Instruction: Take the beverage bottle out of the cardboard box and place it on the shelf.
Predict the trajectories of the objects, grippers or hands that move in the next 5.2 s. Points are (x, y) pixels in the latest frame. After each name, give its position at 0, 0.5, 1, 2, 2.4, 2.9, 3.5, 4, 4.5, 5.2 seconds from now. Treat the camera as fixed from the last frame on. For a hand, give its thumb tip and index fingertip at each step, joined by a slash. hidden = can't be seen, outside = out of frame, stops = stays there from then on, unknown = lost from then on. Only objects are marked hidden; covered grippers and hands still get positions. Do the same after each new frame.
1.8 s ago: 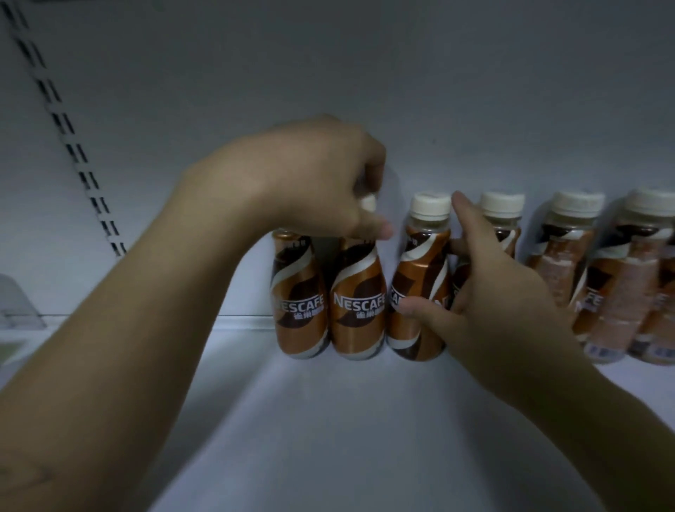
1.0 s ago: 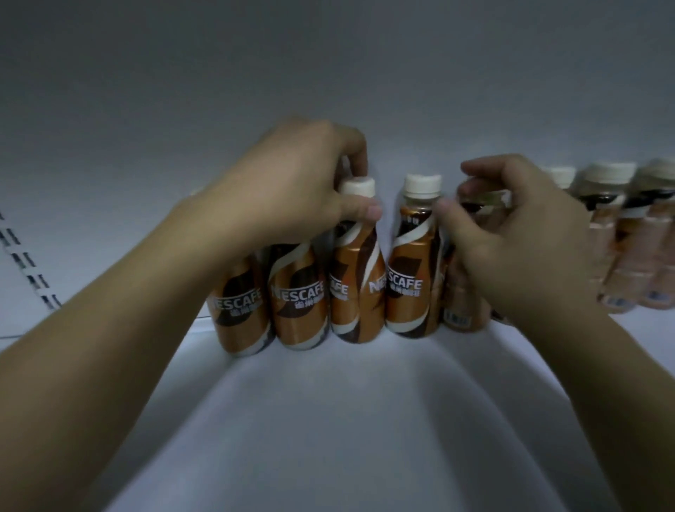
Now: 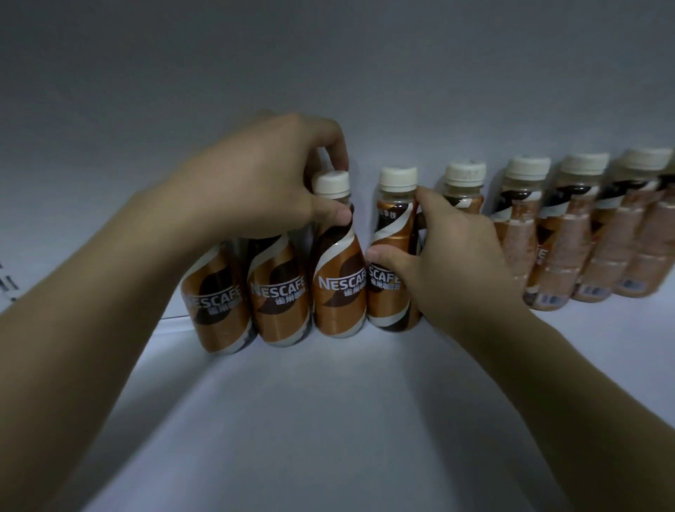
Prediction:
Nescafe coffee bottle: (337, 262) (336, 264) (353, 262) stops
Nescafe coffee bottle: (393, 257) (393, 259) (396, 261) (401, 269) stops
Nescafe coffee bottle: (456, 243) (456, 243) (456, 243) (457, 252) (455, 255) (455, 254) (455, 266) stops
Nescafe coffee bottle: (514, 234) (514, 234) (514, 234) (514, 234) (514, 234) (514, 234) (512, 244) (516, 249) stops
left hand: (361, 216)/(358, 170) (351, 216)/(356, 170) (419, 211)/(431, 158) (473, 207)/(466, 159) (498, 195)/(472, 160) (490, 202)/(480, 162) (531, 182)/(527, 134) (560, 181)/(563, 140) (563, 171)/(547, 134) (552, 189)/(536, 148)
right hand: (364, 247)/(389, 194) (381, 246)/(395, 187) (384, 238)/(391, 184) (463, 219)/(452, 192) (455, 218)/(466, 186) (511, 204)/(529, 172) (483, 222)/(511, 200) (527, 236)/(531, 182) (578, 215)/(590, 190) (552, 228)/(574, 198)

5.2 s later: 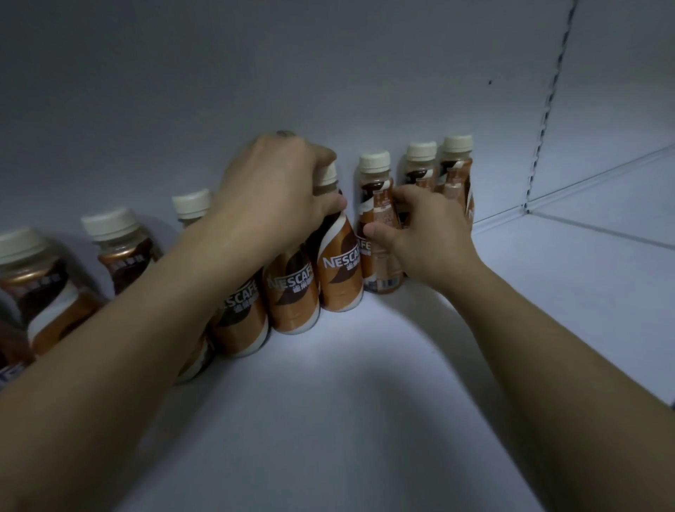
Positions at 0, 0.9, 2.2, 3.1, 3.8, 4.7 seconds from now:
Nescafe coffee bottle: (421, 206) (421, 206) (421, 217) (422, 222) stops
Nescafe coffee bottle: (457, 192) (457, 192) (457, 192) (457, 192) (456, 208) (455, 209)
left hand: (347, 190)/(332, 154) (382, 173)/(393, 146) (418, 167)/(418, 119) (436, 172)/(427, 145) (482, 148)/(479, 117) (470, 161)/(476, 130)
right hand: (366, 223)/(381, 192) (373, 205)/(389, 173) (438, 209)/(435, 185) (426, 223)/(432, 190) (474, 209)/(483, 185) (460, 228)/(457, 199)

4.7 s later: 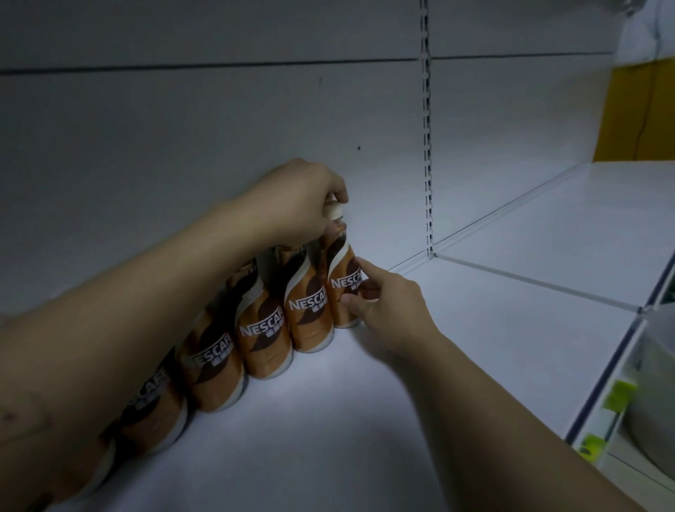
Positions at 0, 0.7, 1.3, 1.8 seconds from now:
left hand: (342, 227)/(348, 194) (256, 295)/(262, 220) outside outside
right hand: (347, 293)/(344, 261) (288, 327)/(311, 240) (81, 486)/(114, 340) (82, 441)/(119, 366)

